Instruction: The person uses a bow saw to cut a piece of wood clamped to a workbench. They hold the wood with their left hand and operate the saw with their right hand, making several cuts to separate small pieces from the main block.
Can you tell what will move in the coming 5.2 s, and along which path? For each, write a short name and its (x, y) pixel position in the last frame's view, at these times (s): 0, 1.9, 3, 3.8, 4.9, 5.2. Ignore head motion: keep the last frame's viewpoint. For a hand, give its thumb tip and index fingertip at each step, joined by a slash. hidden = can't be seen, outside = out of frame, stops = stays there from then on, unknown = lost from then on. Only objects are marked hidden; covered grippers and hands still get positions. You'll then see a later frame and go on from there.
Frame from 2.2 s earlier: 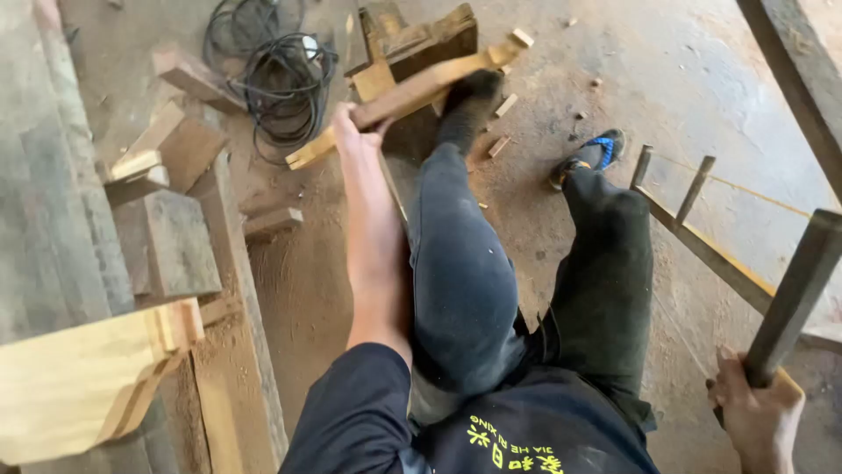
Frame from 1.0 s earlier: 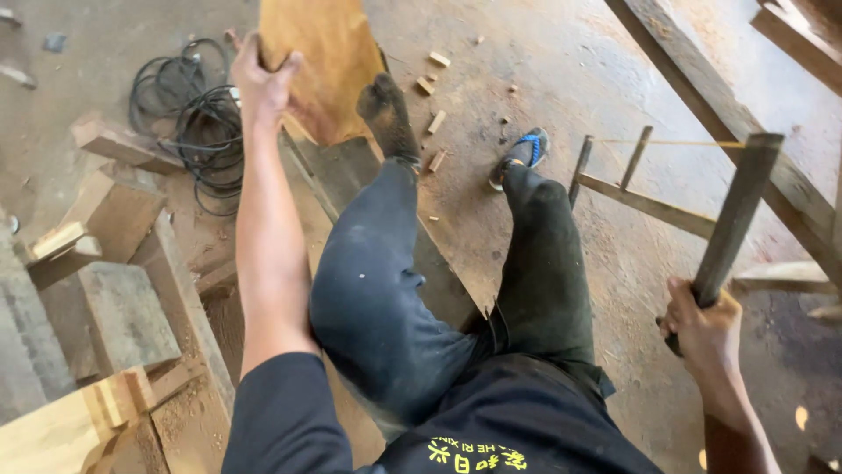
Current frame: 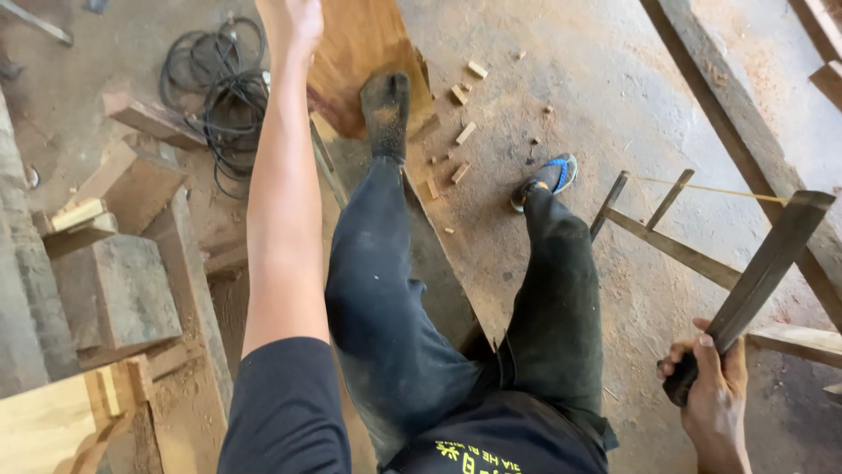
wooden bow saw: (691, 258) (710, 52) (701, 269) (664, 239) (660, 223) (648, 218)
shaped wooden board: (362, 55) (379, 29) hidden (376, 170) (380, 182) (380, 182)
left hand: outside (347, 20)/outside unknown
right hand: (705, 336)/(697, 326) (620, 181)/(594, 199) (706, 377)/(709, 403) (677, 325)/(677, 343) (673, 304)/(675, 330) (663, 292)/(665, 310)

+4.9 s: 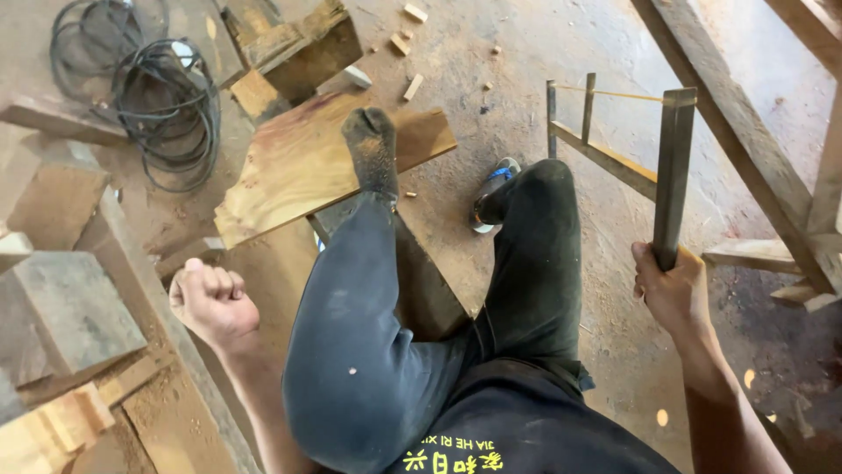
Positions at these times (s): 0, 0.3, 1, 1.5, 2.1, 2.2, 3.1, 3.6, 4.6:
wooden bow saw: (618, 165) (606, 162) (613, 92) (634, 145) (644, 130) (637, 131) (587, 21) (544, 14) (540, 37)
shaped wooden board: (322, 161) (322, 161) (320, 130) (316, 146) (315, 145) (310, 145) (311, 142) (295, 154) (284, 155)
left hand: (197, 265)/(212, 282) (267, 236)/(260, 215) (270, 208)/(274, 152) (275, 216)/(261, 166) (271, 214)/(259, 164) (270, 215)/(259, 165) (318, 145)/(305, 150) (389, 71)/(389, 84) (403, 72)/(388, 97)
right hand: (636, 247)/(640, 273) (625, 236)/(629, 254) (636, 145)/(647, 161) (650, 214)/(650, 211) (670, 194)/(666, 205) (665, 198)/(665, 210) (566, 122)/(550, 158) (549, 127)/(541, 159) (557, 133)/(546, 162)

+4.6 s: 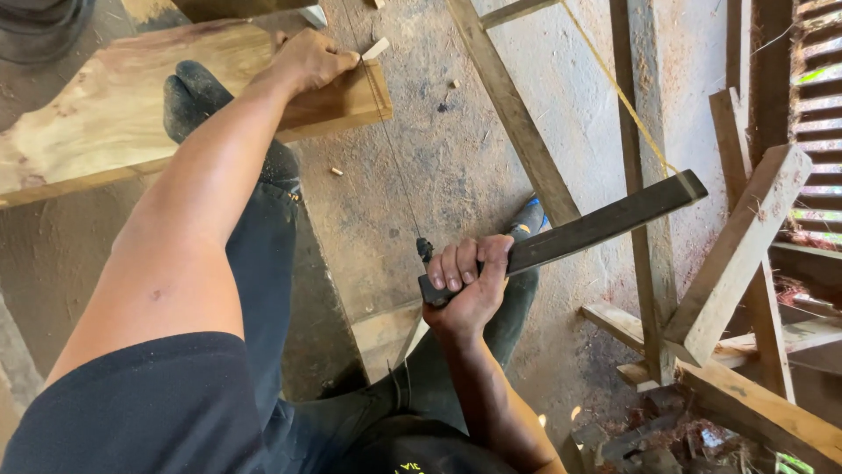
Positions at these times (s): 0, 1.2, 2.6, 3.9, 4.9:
wooden bow saw: (526, 125) (542, 173) (525, 156) (512, 122) (528, 162)
shaped wooden board: (164, 105) (172, 108) (169, 107) (198, 103) (199, 109)
left hand: (360, 55)/(333, 79) (358, 56)/(332, 78) (360, 58)/(337, 80) (92, 201)/(68, 110) (96, 169)/(60, 114)
right hand: (506, 240)/(484, 269) (530, 322)/(505, 342) (514, 298)/(493, 323) (494, 241)/(474, 270) (533, 325)/(505, 347)

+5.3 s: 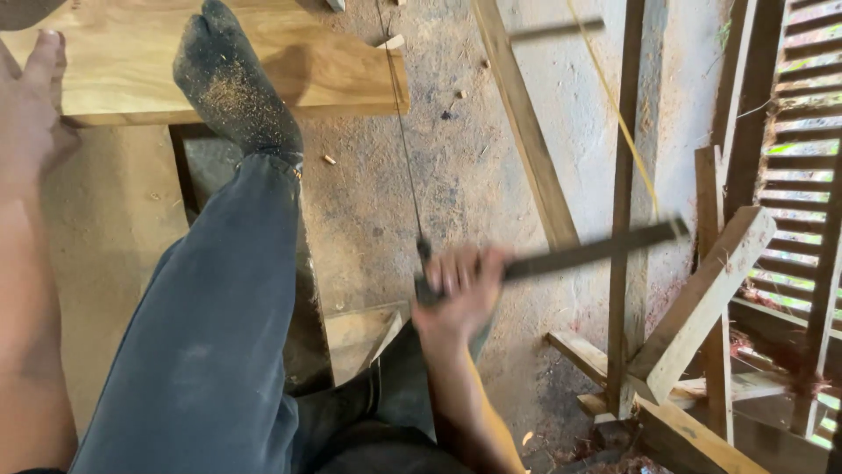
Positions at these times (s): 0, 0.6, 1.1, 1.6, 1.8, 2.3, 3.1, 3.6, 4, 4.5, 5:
wooden bow saw: (533, 125) (524, 100) (509, 53) (528, 125) (515, 77) (518, 96) (521, 105) (513, 84) (536, 187) (542, 195) (528, 160)
left hand: (48, 34)/(36, 33) (71, 140)/(46, 34) (66, 136)/(50, 38) (45, 109)/(50, 39) (55, 129)/(45, 37) (69, 141)/(49, 35) (66, 141)/(46, 32) (56, 127)/(44, 33) (72, 126)/(48, 35) (50, 30)/(30, 25) (50, 33)/(30, 27)
right hand: (504, 246)/(478, 271) (497, 233)/(474, 259) (490, 193)/(470, 214) (500, 274)/(474, 305) (489, 199)/(466, 223) (487, 219)/(468, 242) (489, 224)/(466, 245) (480, 190)/(457, 216) (508, 343)/(483, 374) (514, 355)/(489, 380) (496, 284)/(472, 311)

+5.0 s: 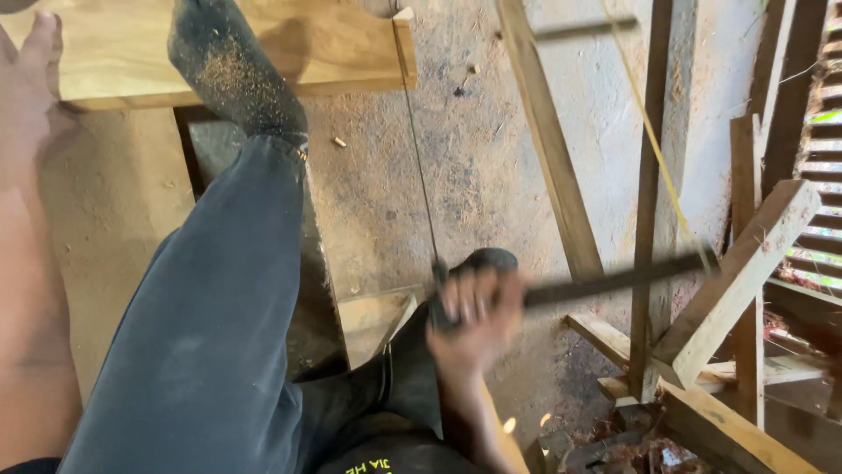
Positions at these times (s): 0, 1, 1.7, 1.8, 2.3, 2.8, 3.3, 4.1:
wooden bow saw: (550, 138) (533, 63) (562, 160) (542, 105) (560, 164) (557, 169) (541, 133) (564, 177)
shaped wooden board: (205, 47) (208, 51) (211, 61) stops
left hand: (47, 17)/(27, 12) (50, 22)/(75, 18) (73, 20)/(101, 22) (83, 48)/(86, 18) (57, 11)/(94, 18) (52, 24)/(96, 26) (57, 19)/(94, 31) (75, 49)/(94, 55)
right hand: (515, 274)/(489, 302) (502, 163)/(475, 191) (529, 310)/(507, 330) (508, 214)/(490, 241) (527, 323)/(503, 352) (532, 330)/(509, 358) (515, 248)/(489, 277) (538, 352)/(517, 370)

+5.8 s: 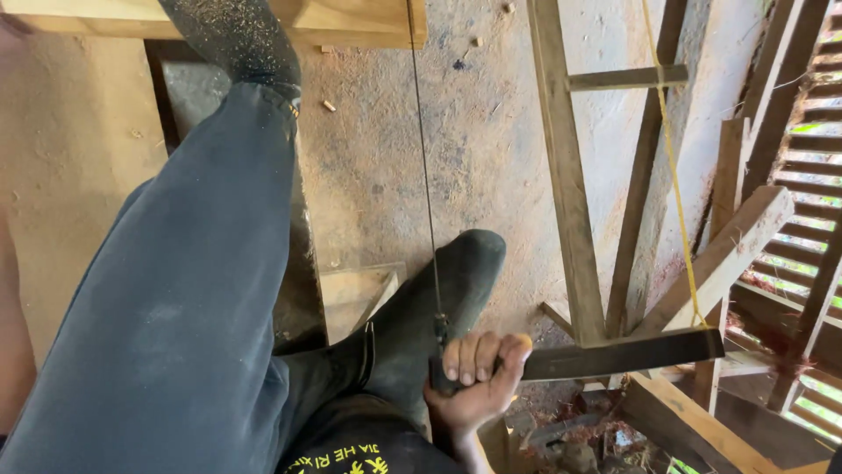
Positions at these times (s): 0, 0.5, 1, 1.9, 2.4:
wooden bow saw: (571, 171) (555, 57) (560, 129) (562, 84) (553, 57)
shaped wooden board: (191, 13) (191, 4) outside (193, 4) outside
right hand: (521, 340)/(500, 361) (504, 120)/(470, 154) (504, 267)/(483, 289) (518, 168)/(482, 194) (507, 150)/(478, 173)

